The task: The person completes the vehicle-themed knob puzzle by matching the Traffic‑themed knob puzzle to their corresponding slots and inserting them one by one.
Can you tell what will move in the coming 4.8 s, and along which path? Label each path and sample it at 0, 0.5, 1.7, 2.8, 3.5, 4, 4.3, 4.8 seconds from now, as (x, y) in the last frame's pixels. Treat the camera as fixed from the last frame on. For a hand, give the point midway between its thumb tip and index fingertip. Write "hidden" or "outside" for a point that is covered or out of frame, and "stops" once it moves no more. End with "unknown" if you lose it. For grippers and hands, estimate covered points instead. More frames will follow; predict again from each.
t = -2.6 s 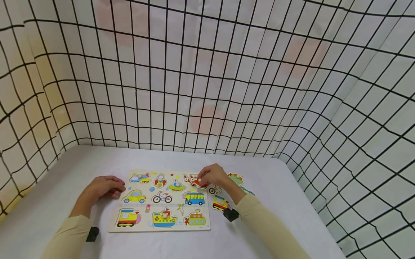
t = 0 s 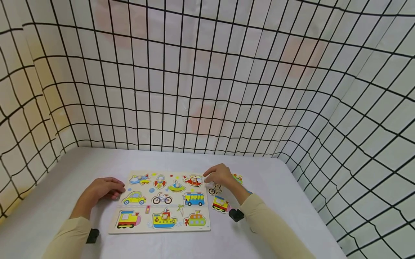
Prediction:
yellow car puzzle piece: (257, 224) (257, 224) (257, 224) (257, 224) (257, 223) (257, 222) (254, 218) (241, 204)
right hand: (207, 178) (220, 182) (230, 187) (259, 211) (259, 218) (259, 218) (256, 214) (243, 202)

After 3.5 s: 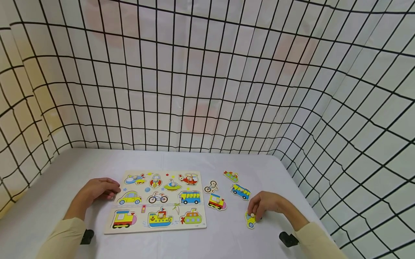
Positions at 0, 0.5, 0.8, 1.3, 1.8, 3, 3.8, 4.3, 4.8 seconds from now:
yellow car puzzle piece: (252, 219) (251, 218) (248, 215) (235, 202) (214, 194) (152, 192) (131, 196) stops
right hand: (254, 215) (254, 214) (251, 211) (239, 199) (217, 192) (157, 189) (138, 194) (135, 194) (134, 195)

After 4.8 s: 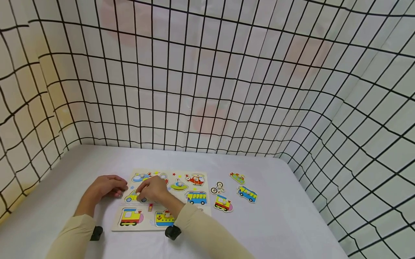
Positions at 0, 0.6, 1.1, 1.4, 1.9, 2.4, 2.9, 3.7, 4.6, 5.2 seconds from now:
right hand: (141, 194) (142, 193) (162, 187) (181, 179) (206, 175) (216, 180) (220, 183) (220, 187) stops

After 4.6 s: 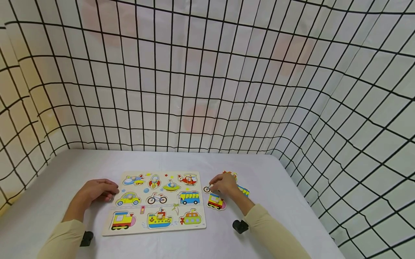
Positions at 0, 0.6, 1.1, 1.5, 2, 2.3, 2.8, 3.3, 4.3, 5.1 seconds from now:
bicycle puzzle piece: (210, 188) (210, 188) (210, 187) (205, 185) (195, 185) (189, 187) (177, 193) (170, 196) (164, 198) (164, 198)
right hand: (213, 186) (213, 186) (213, 184) (208, 182) (198, 183) (192, 185) (180, 190) (174, 194) (168, 197) (167, 196)

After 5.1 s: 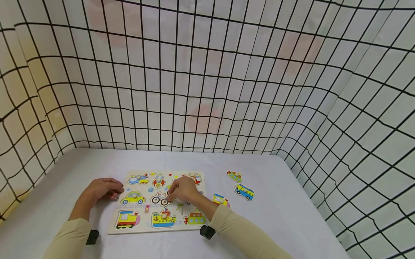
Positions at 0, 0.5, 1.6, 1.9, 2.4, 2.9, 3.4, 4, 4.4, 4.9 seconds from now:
bicycle puzzle piece: (168, 198) (168, 198) (161, 198) stops
right hand: (171, 196) (171, 196) (163, 197) (162, 198) (163, 198) (168, 193) (197, 184) (221, 180) (233, 170) (244, 176)

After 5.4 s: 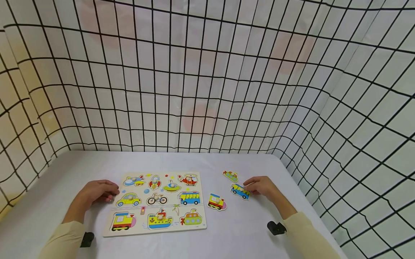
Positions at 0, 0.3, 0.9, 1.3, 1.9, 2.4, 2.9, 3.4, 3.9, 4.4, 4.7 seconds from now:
blue bus puzzle piece: (241, 191) (240, 191) (240, 191) (239, 190) (226, 187) (215, 188) (199, 194) (188, 198) stops
right hand: (247, 186) (245, 188) (243, 189) (242, 188) (229, 185) (217, 186) (202, 191) (191, 197) stops

